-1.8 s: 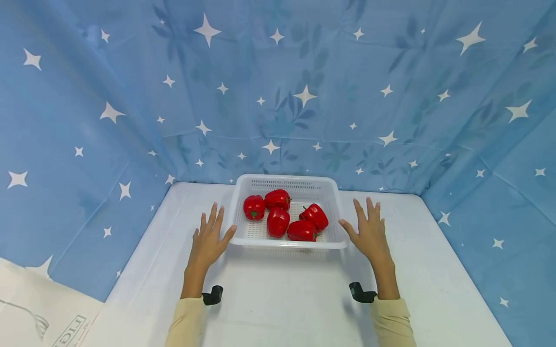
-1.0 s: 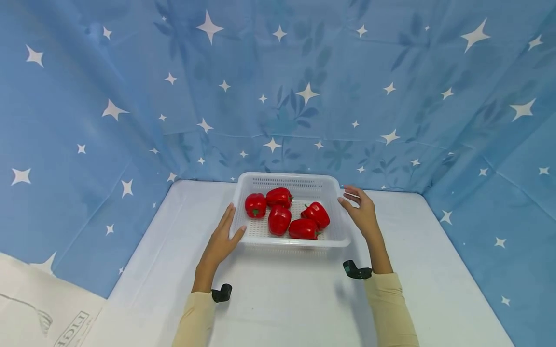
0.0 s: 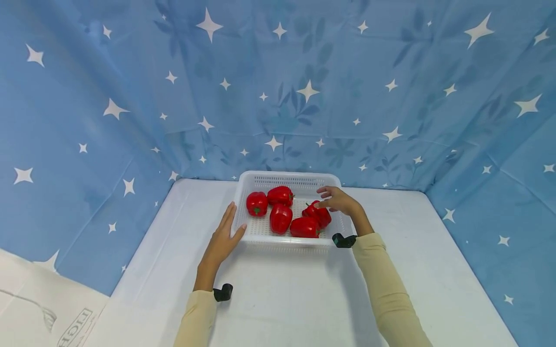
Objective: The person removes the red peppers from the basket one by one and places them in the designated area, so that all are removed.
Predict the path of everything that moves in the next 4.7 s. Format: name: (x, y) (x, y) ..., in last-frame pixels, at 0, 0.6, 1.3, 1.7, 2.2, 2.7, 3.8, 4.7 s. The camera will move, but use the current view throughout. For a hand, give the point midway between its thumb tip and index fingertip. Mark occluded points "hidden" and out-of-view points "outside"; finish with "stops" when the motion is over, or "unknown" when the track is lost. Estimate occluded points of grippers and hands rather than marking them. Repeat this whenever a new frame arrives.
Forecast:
red bell pepper: (318, 214) (318, 214) (317, 214) (317, 214) (316, 212) (316, 211) (318, 193) (356, 183)
right hand: (322, 199) (321, 204) (318, 209) (317, 211) (317, 211) (317, 207) (323, 188) (363, 180)

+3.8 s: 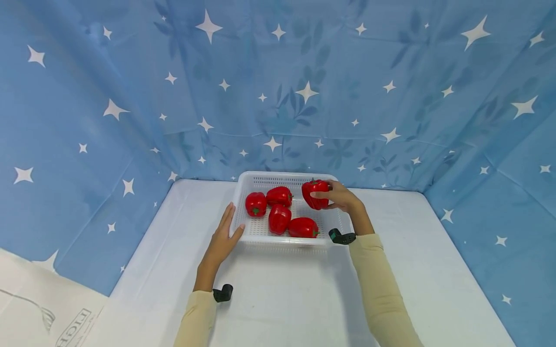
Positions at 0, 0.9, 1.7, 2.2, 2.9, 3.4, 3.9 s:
red bell pepper: (317, 194) (354, 183) (375, 204) (378, 212) stops
right hand: (322, 189) (362, 180) (381, 205) (385, 213) (385, 214) unknown

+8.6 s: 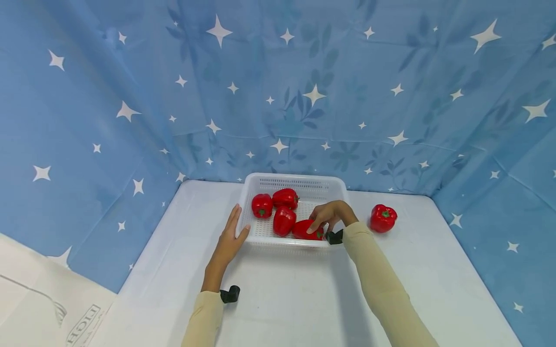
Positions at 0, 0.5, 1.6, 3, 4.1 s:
red bell pepper: (308, 229) (307, 229) (312, 228) (321, 206) (353, 197)
right hand: (312, 229) (312, 230) (316, 225) (326, 204) (362, 191)

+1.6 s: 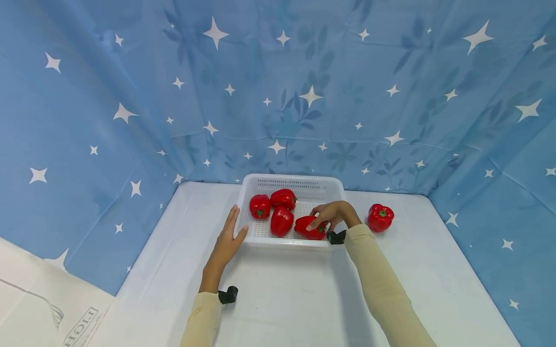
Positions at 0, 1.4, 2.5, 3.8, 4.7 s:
red bell pepper: (310, 227) (318, 206) (350, 196) (409, 222) (404, 229)
right hand: (313, 225) (323, 204) (359, 191) (419, 218) (414, 226)

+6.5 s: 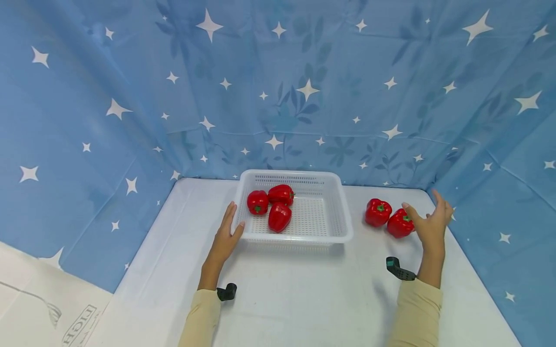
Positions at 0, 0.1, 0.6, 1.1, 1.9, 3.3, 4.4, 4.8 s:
red bell pepper: (280, 217) (280, 217) (280, 217) (280, 217) (280, 217) (279, 217) (286, 215) (290, 211)
right hand: (427, 197) (425, 191) (392, 168) (347, 172) (303, 202) (288, 216) (291, 213) (294, 206)

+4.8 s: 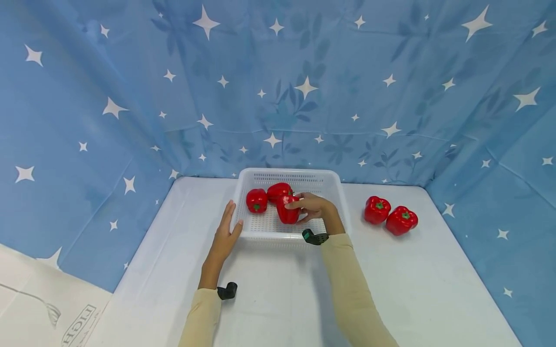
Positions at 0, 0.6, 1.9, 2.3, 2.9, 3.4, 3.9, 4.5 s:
red bell pepper: (289, 209) (302, 193) (336, 195) (357, 196) (378, 215) (378, 226) (372, 230) (371, 229)
right hand: (293, 204) (308, 187) (345, 190) (369, 193) (390, 213) (388, 224) (381, 229) (381, 227)

